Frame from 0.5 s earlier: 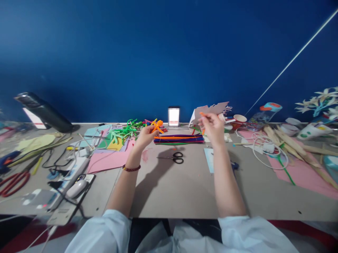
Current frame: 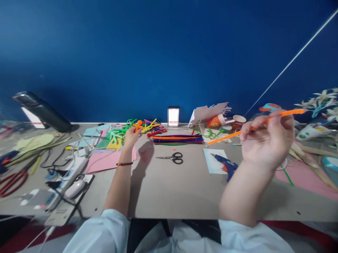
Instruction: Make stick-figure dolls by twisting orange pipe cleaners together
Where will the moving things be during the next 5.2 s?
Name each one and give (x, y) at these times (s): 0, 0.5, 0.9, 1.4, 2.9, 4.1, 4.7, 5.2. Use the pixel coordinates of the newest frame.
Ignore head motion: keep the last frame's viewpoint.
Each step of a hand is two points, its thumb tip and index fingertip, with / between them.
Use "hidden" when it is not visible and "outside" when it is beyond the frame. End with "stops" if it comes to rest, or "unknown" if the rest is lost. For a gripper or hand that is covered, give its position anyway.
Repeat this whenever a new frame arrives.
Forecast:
orange pipe-cleaner stick figure: (138, 126) (148, 131) (155, 128) (173, 132) (168, 130) (173, 132) stops
long orange pipe cleaner: (256, 126) (245, 125) (238, 124) (194, 126) (179, 139) (175, 136) (174, 135) (176, 132)
left hand: (142, 130)/(141, 134) (147, 137)/(145, 141) (158, 133)/(155, 136) (175, 134)/(174, 135) (167, 129)/(168, 135) (171, 133)/(170, 138) (170, 130)/(167, 138) (172, 131)/(170, 136)
right hand: (270, 118)/(271, 118) (262, 116)/(260, 115) (251, 113)/(249, 113) (203, 115)/(205, 115) (190, 138)/(179, 134) (175, 135)/(176, 141) (173, 134)/(179, 143) (176, 133)/(181, 142)

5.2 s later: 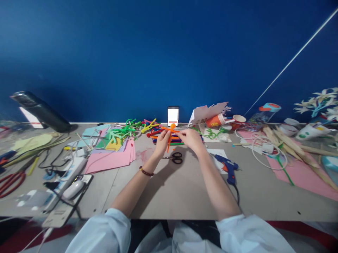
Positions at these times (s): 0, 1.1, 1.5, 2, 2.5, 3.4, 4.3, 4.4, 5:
orange pipe-cleaner stick figure: (172, 131) (171, 131) (172, 132) (168, 130) (182, 143) (173, 137) (167, 131) (169, 131) (176, 135)
long orange pipe cleaner: (176, 132) (176, 133) (175, 134) (174, 134) (184, 139) hidden (172, 135) (173, 135) (167, 144)
left hand: (171, 131)/(170, 136) (171, 131)/(168, 138) (171, 131)/(169, 138) (167, 128)/(167, 134) (182, 142)/(179, 147) (173, 139)/(172, 143) (167, 130)/(166, 133) (168, 130)/(167, 134) (175, 135)/(174, 141)
right hand: (176, 132)/(181, 141) (174, 133)/(181, 140) (174, 133)/(181, 141) (174, 136)/(175, 141) (182, 134)/(182, 135) (176, 138)/(175, 141) (174, 137)/(173, 140) (174, 138)/(175, 142) (176, 138)/(178, 141)

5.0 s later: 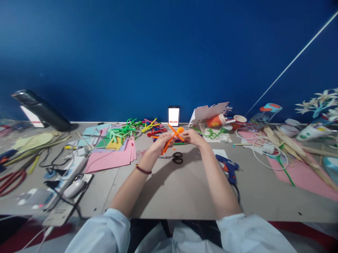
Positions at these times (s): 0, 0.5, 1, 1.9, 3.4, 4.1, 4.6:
orange pipe-cleaner stick figure: (177, 134) (178, 135) (181, 136) (182, 143) (176, 134) (178, 131) (178, 130)
left hand: (176, 135)/(174, 140) (178, 136)/(177, 140) (181, 136)/(179, 141) (180, 147)/(179, 151) (177, 135)/(173, 131) (181, 143)/(183, 141) (177, 147)/(184, 142)
right hand: (177, 138)/(179, 141) (180, 136)/(182, 139) (184, 134)/(183, 135) (179, 139)/(179, 141) (176, 135)/(176, 135) (177, 130)/(178, 132) (177, 128)/(179, 129)

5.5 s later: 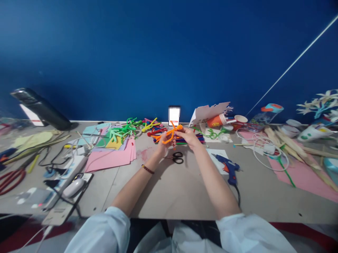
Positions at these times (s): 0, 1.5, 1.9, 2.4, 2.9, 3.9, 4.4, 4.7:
orange pipe-cleaner stick figure: (175, 130) (177, 133) (176, 133) (174, 139) (175, 137) (178, 136) (176, 140) (179, 134)
long orange pipe cleaner: (168, 139) (166, 133) (165, 133) (164, 146) (164, 143) (166, 138) (168, 147) (167, 145)
left hand: (169, 133)/(175, 136) (177, 135)/(176, 135) (175, 135)/(174, 136) (171, 140)/(170, 142) (170, 137)/(170, 140) (172, 136)/(174, 138) (170, 139)/(171, 142) (174, 138)/(174, 140)
right hand: (174, 133)/(175, 131) (175, 132)/(177, 132) (173, 130)/(176, 131) (173, 141)/(175, 143) (174, 138)/(174, 140) (176, 135)/(177, 136) (176, 141)/(178, 144) (177, 134)/(177, 136)

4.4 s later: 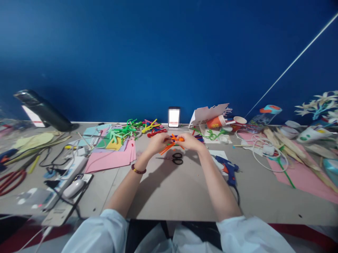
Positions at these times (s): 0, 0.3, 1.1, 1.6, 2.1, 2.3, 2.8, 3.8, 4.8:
orange pipe-cleaner stick figure: (176, 141) (178, 135) (178, 138) (176, 140) (178, 139) (179, 133) (178, 136) (179, 132) (178, 141)
long orange pipe cleaner: (167, 148) (167, 146) (165, 142) (164, 146) (166, 136) (167, 133) (165, 137) (167, 130) (167, 149)
left hand: (170, 140)/(171, 143) (173, 139)/(174, 141) (172, 139)/(171, 139) (170, 138)/(168, 140) (172, 139)/(172, 141) (175, 137)/(176, 137) (174, 137)/(173, 136) (175, 136)/(173, 141) (172, 142)/(171, 143)
right hand: (175, 142)/(178, 145) (177, 135)/(177, 137) (176, 138)/(178, 140) (174, 143)/(176, 144) (173, 139)/(177, 141) (175, 133)/(177, 134) (176, 136)/(177, 136) (176, 130)/(177, 132) (175, 145)/(178, 146)

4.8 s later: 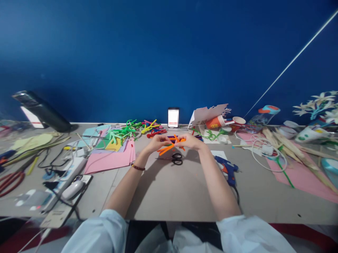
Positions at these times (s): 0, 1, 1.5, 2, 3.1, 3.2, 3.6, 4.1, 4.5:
orange pipe-cleaner stick figure: (177, 141) (179, 135) (176, 142) (179, 133) (179, 137) (180, 133) stops
long orange pipe cleaner: (167, 149) (166, 135) (168, 152) (167, 132) hidden hidden (166, 132) stops
left hand: (171, 143)/(171, 144) (174, 138)/(174, 139) (172, 144)/(168, 146) (174, 137)/(170, 142) (174, 139)/(171, 142) (174, 137)/(172, 140) (171, 135)/(170, 136) stops
right hand: (174, 146)/(177, 146) (176, 134)/(176, 135) (174, 147)/(177, 148) (176, 132)/(176, 133) (174, 139)/(177, 141) (175, 135)/(177, 137) (175, 133)/(176, 134) (174, 136)/(175, 135) (175, 132)/(175, 133)

